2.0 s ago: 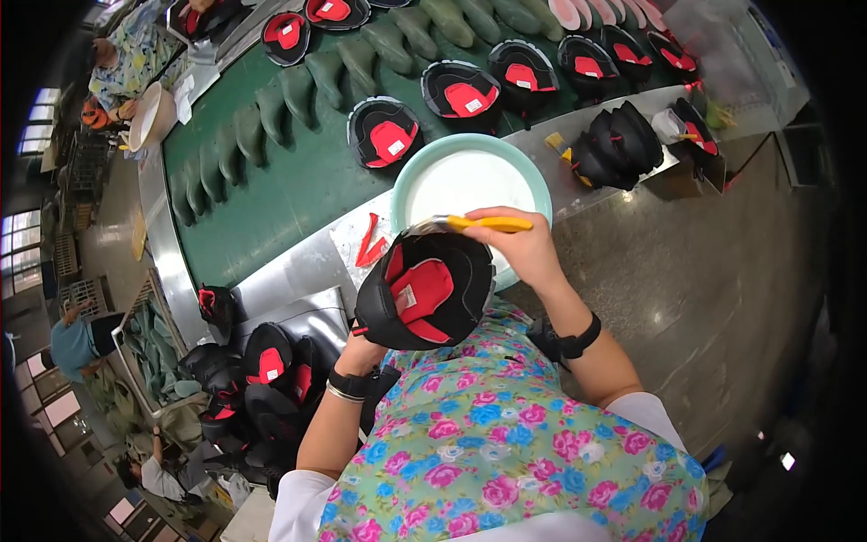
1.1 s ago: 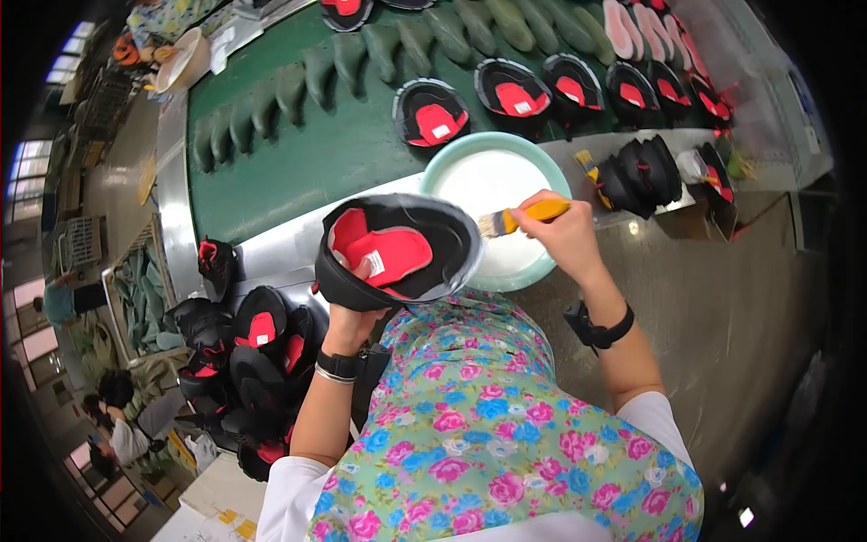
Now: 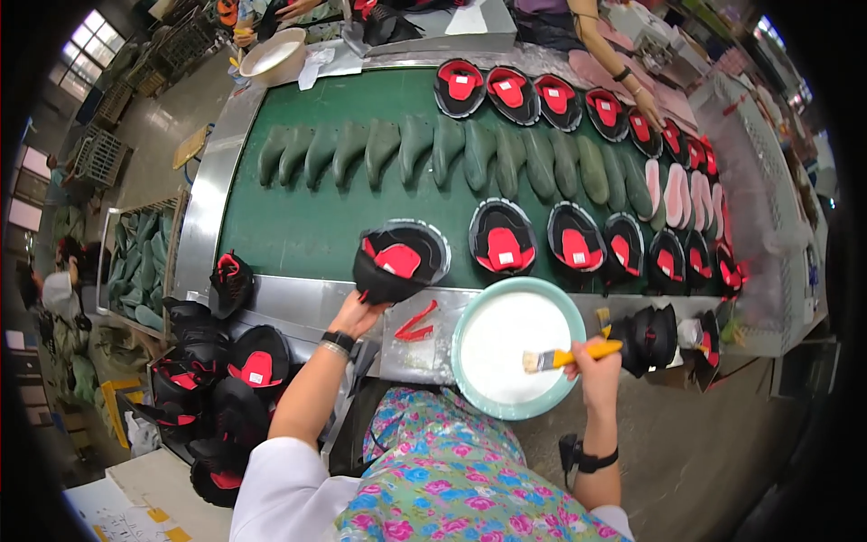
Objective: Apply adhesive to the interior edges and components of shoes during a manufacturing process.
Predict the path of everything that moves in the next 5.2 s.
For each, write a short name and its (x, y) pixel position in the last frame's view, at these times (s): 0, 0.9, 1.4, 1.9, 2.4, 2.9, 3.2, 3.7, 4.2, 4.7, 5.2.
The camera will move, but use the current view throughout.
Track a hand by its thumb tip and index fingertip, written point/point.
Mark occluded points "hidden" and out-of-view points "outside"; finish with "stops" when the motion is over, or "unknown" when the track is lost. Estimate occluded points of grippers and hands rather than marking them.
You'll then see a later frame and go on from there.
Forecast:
yellow-handled glue brush: (569, 356) (471, 337) (389, 299) (417, 348) (350, 360) (483, 348) (517, 360) (503, 371) (509, 391) (500, 392) (382, 394)
black shoe upper with red lining: (402, 260) (459, 226) stops
black shoe upper with red lining: (230, 283) (223, 288) (315, 257) (318, 339) (311, 346) (345, 409) (371, 430) (433, 391) (436, 375) (419, 371) (402, 409)
left hand: (376, 280)/(386, 273) (255, 277)/(243, 269) (338, 340)/(343, 324) (266, 290)/(287, 286) (327, 378)/(291, 324) (325, 410)/(324, 395) (347, 445)/(357, 423) (402, 395)/(412, 376) (413, 382)/(414, 353) (390, 377)/(394, 352) (380, 386)/(390, 368)
right hand: (574, 343)/(574, 354) (468, 306)/(464, 319) (366, 322)/(363, 274) (403, 404)/(378, 345) (333, 402)/(333, 360) (471, 327)/(475, 335) (513, 360)/(519, 356) (500, 375)/(505, 363) (502, 386)/(507, 391) (497, 389)/(503, 389) (391, 406)/(382, 394)

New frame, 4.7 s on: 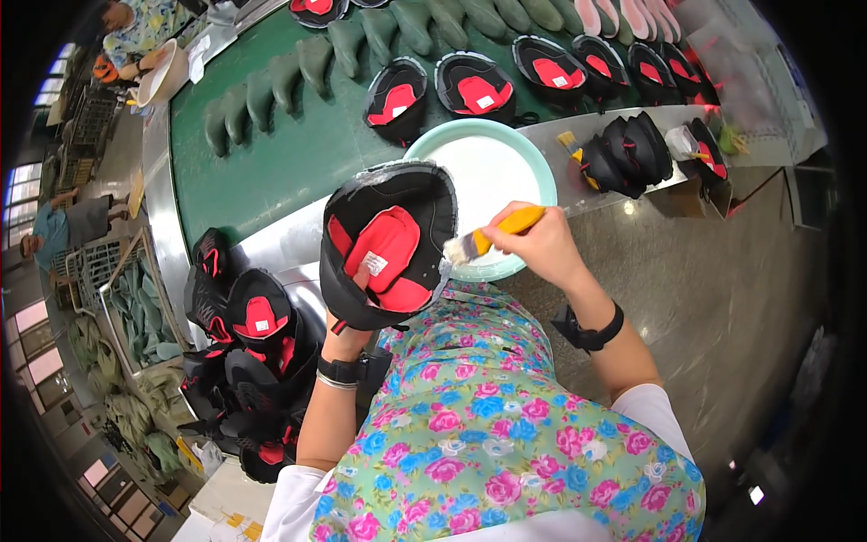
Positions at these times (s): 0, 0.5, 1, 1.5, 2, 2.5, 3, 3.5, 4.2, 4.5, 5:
yellow-handled glue brush: (493, 234) (329, 277) (448, 197) (492, 188) (433, 194) (278, 298) (271, 318) (481, 210) (447, 217) (471, 244) (427, 253)
black shoe upper with red lining: (389, 245) (393, 307) (383, 289) (335, 133) (353, 133) stops
black shoe upper with red lining: (257, 309) (257, 309) (257, 309) (257, 309) (257, 309) (244, 283) (249, 279) (343, 345) (391, 281) (370, 260) (332, 254)
left hand: (363, 267)/(359, 239) (369, 287)/(373, 264) (354, 288)/(360, 276) (342, 166)/(339, 153) (242, 297)/(239, 295) (225, 292)/(217, 286) (284, 324)/(261, 301) (330, 366)/(328, 334) (363, 293)/(367, 271) (346, 280)/(347, 258) (312, 281)/(311, 256)
right hand: (487, 231)/(497, 231) (345, 288)/(330, 276) (438, 181)/(452, 192) (496, 167)/(502, 177) (410, 159)/(413, 175) (284, 300)/(264, 287) (271, 335)/(259, 324) (473, 212)/(481, 206) (443, 228)/(443, 215) (459, 238)/(470, 245) (417, 250)/(429, 252)

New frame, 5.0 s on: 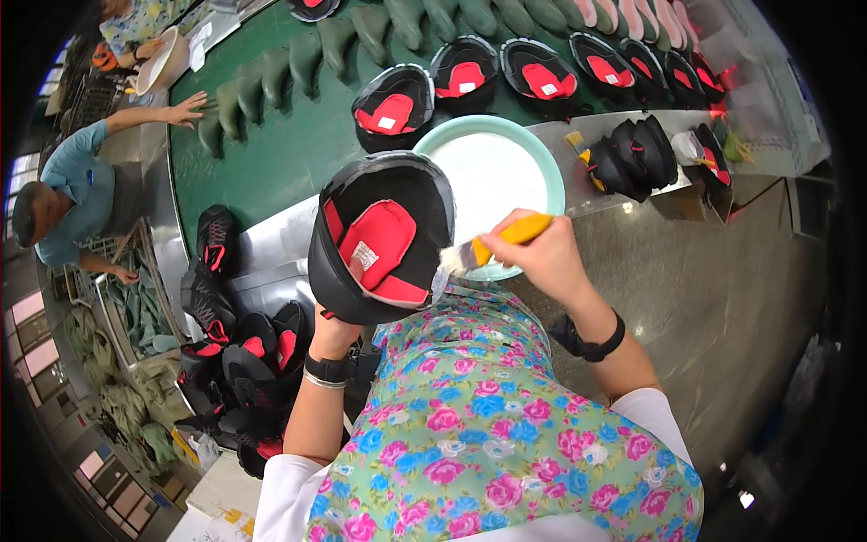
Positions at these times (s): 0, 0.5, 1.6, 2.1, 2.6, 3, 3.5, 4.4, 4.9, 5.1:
yellow-handled glue brush: (496, 241) (322, 281) (463, 191) (383, 195) (265, 264) (309, 266) (475, 216) (439, 248) (404, 242) (376, 205)
black shoe upper with red lining: (382, 238) (387, 313) (319, 133) (329, 131) stops
black shoe upper with red lining: (217, 236) (217, 236) (217, 236) (208, 221) (230, 236) (277, 300) (341, 323) (350, 259) (314, 261) (313, 281)
left hand: (354, 269)/(349, 240) (360, 302)/(365, 276) (314, 181)/(303, 166) (224, 235)/(206, 230) (245, 299)/(230, 272) (290, 327)/(264, 306) (326, 348)/(326, 320) (327, 278)/(327, 258) (295, 283)/(293, 265) (279, 292)/(282, 274)
right hand: (487, 238)/(497, 241) (339, 292)/(320, 279) (462, 174)/(470, 183) (362, 177)/(367, 185) (267, 298)/(245, 265) (298, 281)/(303, 272) (471, 219)/(477, 211) (425, 244)/(439, 252) (396, 242)/(406, 239) (365, 213)/(372, 205)

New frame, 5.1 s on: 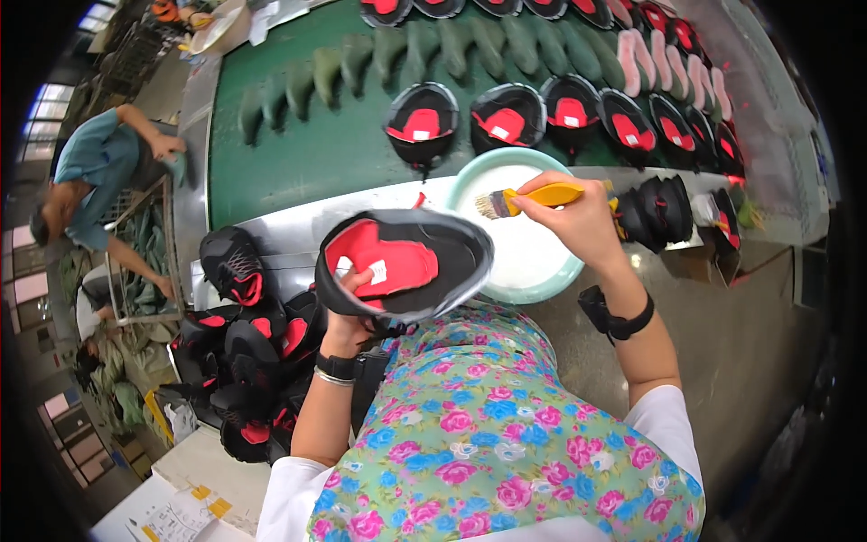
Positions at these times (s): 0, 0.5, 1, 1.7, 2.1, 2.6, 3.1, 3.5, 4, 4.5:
yellow-handled glue brush: (528, 199) (421, 210) (528, 195) (471, 192) (409, 198) (294, 276) (367, 270) (519, 241) (496, 239) (480, 264)
black shoe upper with red lining: (404, 266) (427, 304) (329, 179) (370, 133) stops
black shoe upper with red lining: (232, 266) (232, 266) (232, 266) (232, 266) (220, 286) (239, 248) (297, 268) (384, 340) (408, 284) (385, 268)
left hand: (363, 269)/(365, 251) (401, 309)/(410, 280) (311, 212)/(320, 199) (258, 266)/(215, 265) (236, 294)/(212, 303) (234, 305)/(236, 274) (296, 289)/(269, 269) (375, 356)/(381, 328) (387, 289)/(391, 272) (368, 278)/(366, 254)
right hand: (517, 203)/(521, 199) (412, 219)/(423, 216) (527, 182)/(533, 193) (462, 160)/(467, 180) (387, 169)/(400, 189) (291, 303)/(258, 275) (353, 286)/(355, 279) (513, 240)/(519, 238) (492, 248)/(494, 233) (470, 255)/(480, 265)

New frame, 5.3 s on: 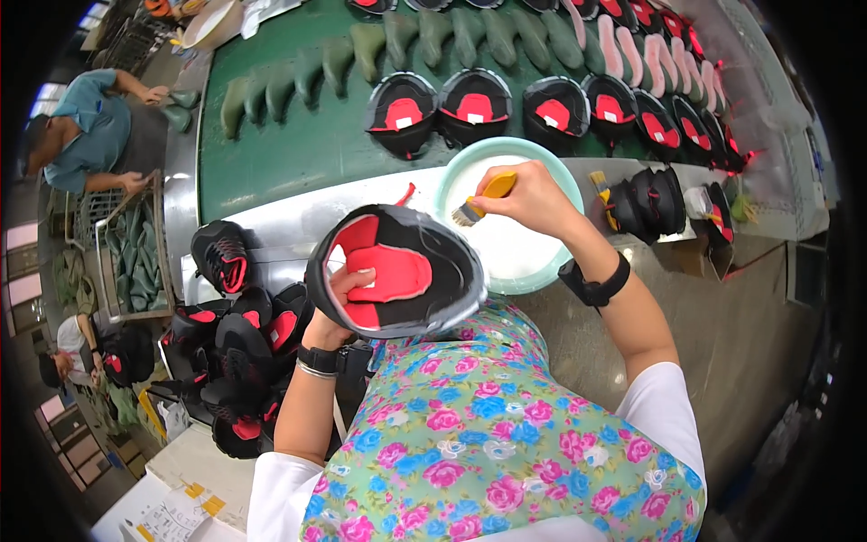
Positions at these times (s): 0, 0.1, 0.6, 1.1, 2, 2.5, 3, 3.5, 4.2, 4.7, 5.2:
yellow-handled glue brush: (485, 198) (450, 195) (379, 196) (498, 187) (412, 183) (273, 242) (424, 199) (505, 234) (485, 246) (427, 259) (273, 265)
black shoe upper with red lining: (396, 271) (390, 272) (400, 291) (309, 162) (337, 132) stops
black shoe upper with red lining: (219, 256) (219, 256) (219, 256) (219, 256) (198, 254) (204, 213) (310, 280) (368, 284) (388, 254) (345, 240) (331, 303)
left hand: (368, 273)/(373, 257) (358, 278)/(367, 269) (374, 298)/(385, 279) (299, 190)/(310, 180) (231, 269)/(205, 276) (238, 271)/(229, 242) (291, 291)/(276, 268) (336, 306)/(339, 291) (352, 263)/(356, 242) (320, 264)/(319, 236) (313, 287)/(324, 271)
right hand: (477, 202)/(485, 196) (444, 207)/(447, 197) (375, 206)/(384, 195) (496, 170)/(503, 180) (398, 152)/(409, 173) (270, 274)/(248, 241) (397, 208)/(402, 205) (498, 235)/(505, 229) (476, 236)/(483, 245) (421, 259)/(429, 262) (283, 273)/(276, 259)

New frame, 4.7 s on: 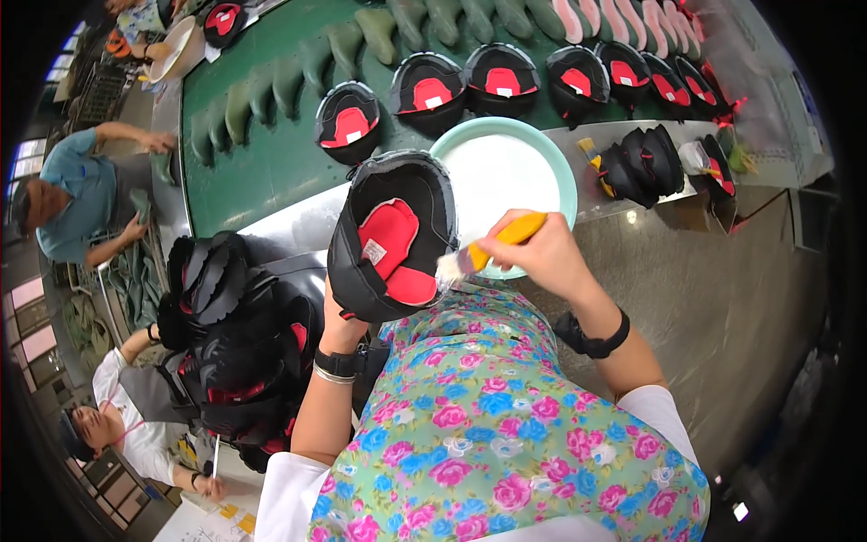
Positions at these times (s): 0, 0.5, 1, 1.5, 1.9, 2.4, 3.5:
yellow-handled glue brush: (490, 245) (325, 276) (399, 203) (441, 187) (472, 208) (444, 220) (397, 214)
black shoe upper with red lining: (393, 236) (386, 306) (377, 289) (337, 253) (294, 159) (308, 152) (308, 152)
black shoe upper with red lining: hidden hidden (264, 192) (264, 192) (264, 192) (264, 192) (228, 209)
left hand: (365, 266)/(356, 235) (357, 292)/(366, 272) (351, 285)/(359, 290) (310, 272)/(321, 256) (290, 187)/(285, 176) (263, 194)/(251, 153) (193, 231)/(192, 233)
right hand: (485, 245)/(492, 247) (339, 284)/(328, 268) (379, 202)/(399, 201) (430, 170)/(445, 180) (469, 189)/(479, 202) (440, 202)/(450, 212) (391, 200)/(403, 209)

